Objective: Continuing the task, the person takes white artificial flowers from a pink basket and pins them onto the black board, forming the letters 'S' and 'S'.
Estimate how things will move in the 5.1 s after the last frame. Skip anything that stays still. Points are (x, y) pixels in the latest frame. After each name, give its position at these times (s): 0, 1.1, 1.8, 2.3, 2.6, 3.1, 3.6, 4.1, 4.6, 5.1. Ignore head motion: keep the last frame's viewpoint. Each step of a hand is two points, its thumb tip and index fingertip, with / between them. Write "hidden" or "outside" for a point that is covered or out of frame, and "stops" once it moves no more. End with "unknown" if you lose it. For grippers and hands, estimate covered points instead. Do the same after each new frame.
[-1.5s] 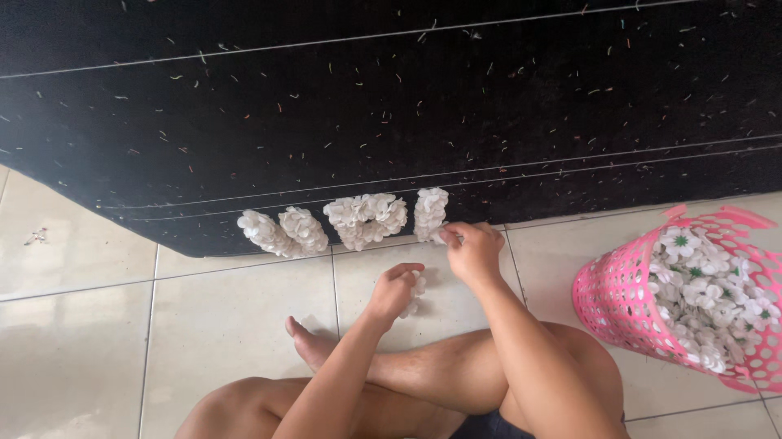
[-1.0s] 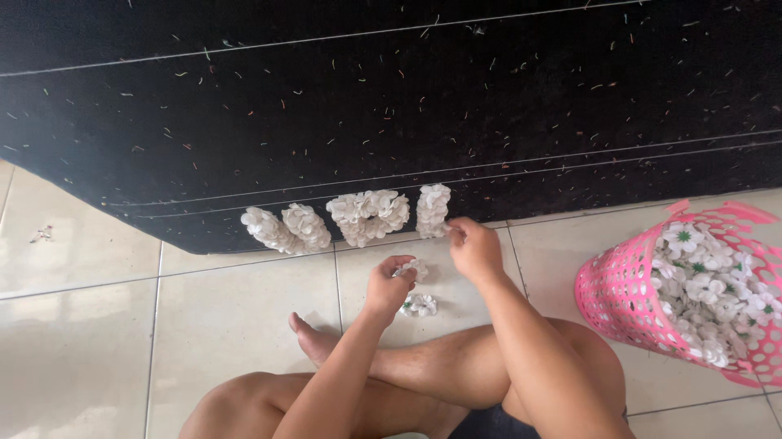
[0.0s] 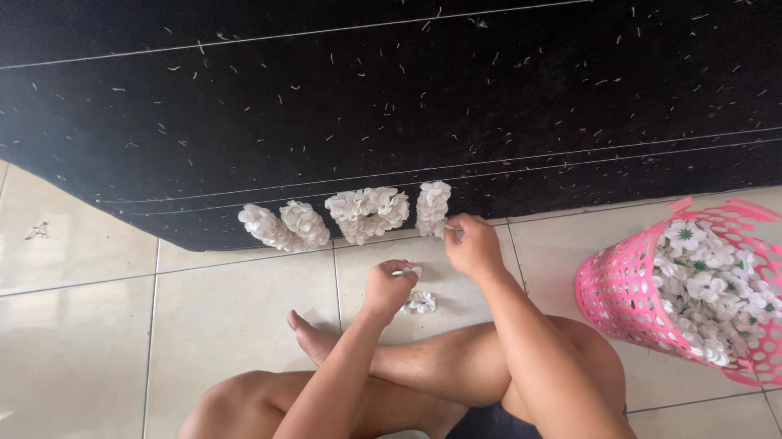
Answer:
white artificial flower: (445, 228) (450, 232) (447, 230) (436, 265) (446, 250) (441, 254) (438, 251) (448, 237) (449, 237) (452, 232)
white artificial flower: (411, 271) (423, 283) (416, 279) (409, 275) (404, 280) (402, 273) (403, 270) (415, 272) (424, 276) (426, 243)
left hand: (415, 286)/(418, 279) (426, 295)/(429, 279) (421, 285)/(426, 268) (417, 280)/(415, 280) (417, 283)/(409, 283) (413, 277)/(412, 287) (417, 279)/(412, 288) (418, 285)/(420, 278) (426, 286)/(428, 282) (438, 240)/(439, 243)
right hand: (451, 237)/(450, 233) (452, 241)/(453, 236) (451, 232)/(455, 225) (441, 266)/(440, 263) (449, 255)/(457, 252) (449, 256)/(456, 254) (451, 258)/(447, 251) (451, 240)/(452, 234) (455, 237)/(452, 236) (469, 241)/(478, 247)

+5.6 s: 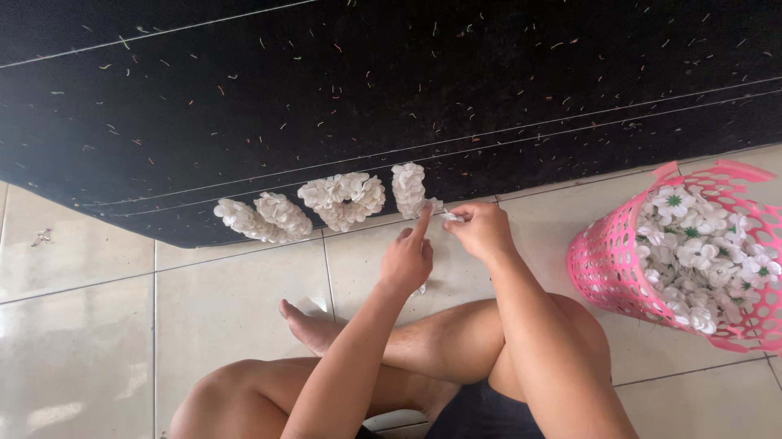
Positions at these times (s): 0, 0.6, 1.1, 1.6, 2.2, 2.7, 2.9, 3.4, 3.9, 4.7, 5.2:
white artificial flower: (451, 217) (439, 212) (436, 205) (434, 210) (434, 202) (434, 202) (434, 202) hidden hidden hidden hidden
small bunch of white flowers: (420, 288) (420, 288) hidden hidden (429, 248) (446, 209) (440, 205) (443, 202) (438, 203) (443, 196) (444, 192)
left hand: (426, 250)/(430, 212) (417, 252)/(426, 215) (423, 259)/(425, 230) (432, 271)/(433, 233) (447, 263)/(436, 245) (432, 262)/(420, 244) (431, 254)/(425, 243) (456, 283)/(454, 281) (471, 308)/(461, 312) (440, 213)/(437, 207) (438, 200)/(432, 223)
right hand: (449, 232)/(450, 223) (450, 224)/(445, 217) (437, 216)/(451, 222) (441, 220)/(439, 221) (437, 240)/(443, 248) (458, 216)/(448, 212) (451, 211)/(443, 203) (452, 212)/(447, 204) (445, 211)/(445, 210) (447, 210)/(447, 204) (634, 180)/(643, 188)

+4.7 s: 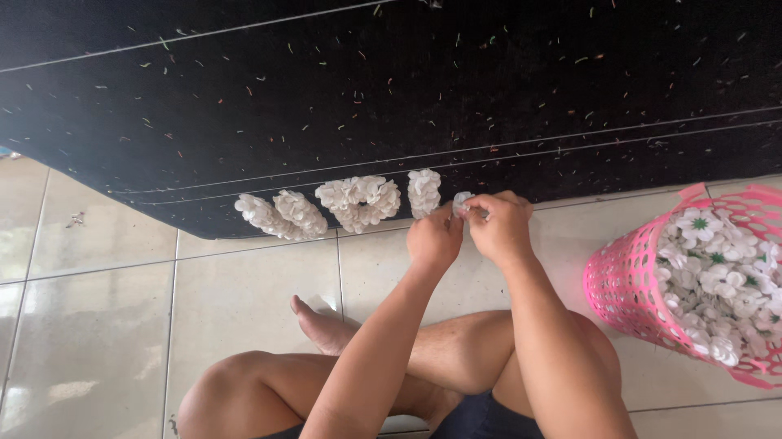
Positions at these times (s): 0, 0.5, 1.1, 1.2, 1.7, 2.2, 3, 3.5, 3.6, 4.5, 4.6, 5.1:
white artificial flower: hidden hidden (487, 240) (463, 236) (462, 236) (471, 211) (466, 218) (468, 208) (461, 208) stops
handful of white flowers: hidden hidden hidden hidden hidden hidden hidden hidden hidden (670, 285) (701, 284) (418, 247)
left hand: (459, 221)/(456, 214) (457, 207)/(450, 230) (492, 258)/(481, 257) (468, 256)/(457, 254) (463, 258)/(457, 256) (446, 244)/(444, 246) (453, 253)/(456, 247) (457, 253)/(460, 218) (463, 263)/(462, 222) (457, 267)/(456, 243) (442, 285)/(443, 284) (425, 246)/(425, 239)
right hand: (465, 218)/(466, 212) (661, 201)/(671, 209) (507, 255)/(507, 234) (470, 247)/(468, 240) (458, 241)/(461, 238) (480, 222)/(478, 212) (471, 227)/(469, 228) (474, 215)/(472, 212) (465, 214)/(467, 211) (657, 288)/(679, 275) (638, 276)/(651, 257) (431, 277)/(423, 232)

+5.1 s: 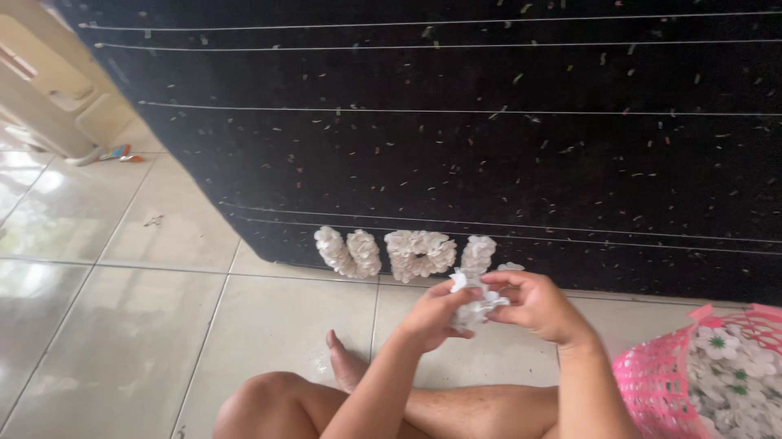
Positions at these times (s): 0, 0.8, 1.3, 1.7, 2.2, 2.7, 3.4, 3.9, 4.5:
handful of white flowers: (474, 299) (457, 281) (479, 271) (471, 281) (501, 295) (492, 303) (497, 286) (484, 294) (497, 298)
left hand: (482, 299)/(479, 294) (467, 294)/(466, 292) (489, 282)/(495, 271) (485, 293)/(481, 293) (499, 316)/(494, 308) (499, 308)/(505, 304) (513, 298)/(503, 287) (490, 309)/(486, 299) (507, 313)/(494, 310)
right hand: (484, 328)/(480, 287) (499, 248)/(510, 253) (502, 272)/(503, 271) (511, 248)/(519, 253) (501, 312)/(505, 310) (525, 292)/(526, 290) (512, 293)/(516, 292) (526, 288)/(528, 292) (529, 274)/(531, 274)

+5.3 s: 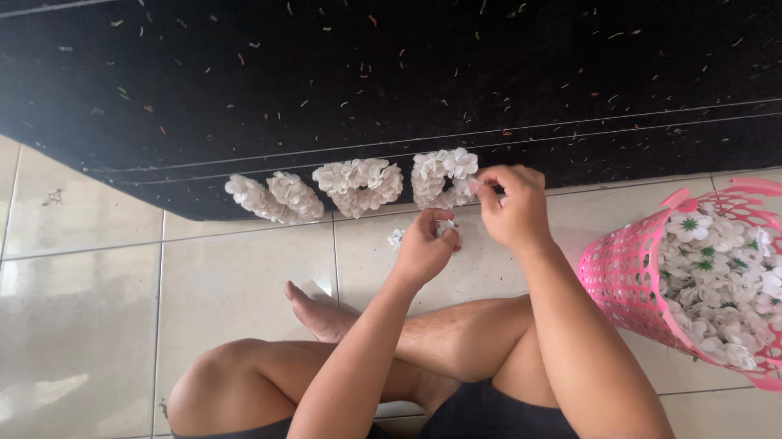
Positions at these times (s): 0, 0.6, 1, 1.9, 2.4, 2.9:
handful of white flowers: (445, 228) (466, 182) (465, 175) (476, 167) (461, 169) (459, 174)
left hand: (450, 243)/(450, 228) (467, 247)/(473, 221) (451, 264)/(450, 256) (466, 229)/(473, 186) (471, 245)/(475, 202) (457, 231)/(462, 204)
right hand: (473, 190)/(479, 190) (473, 189)/(476, 185) (468, 187)/(475, 186) (481, 177)/(487, 177) (466, 174)/(478, 170) (461, 189)/(459, 187)

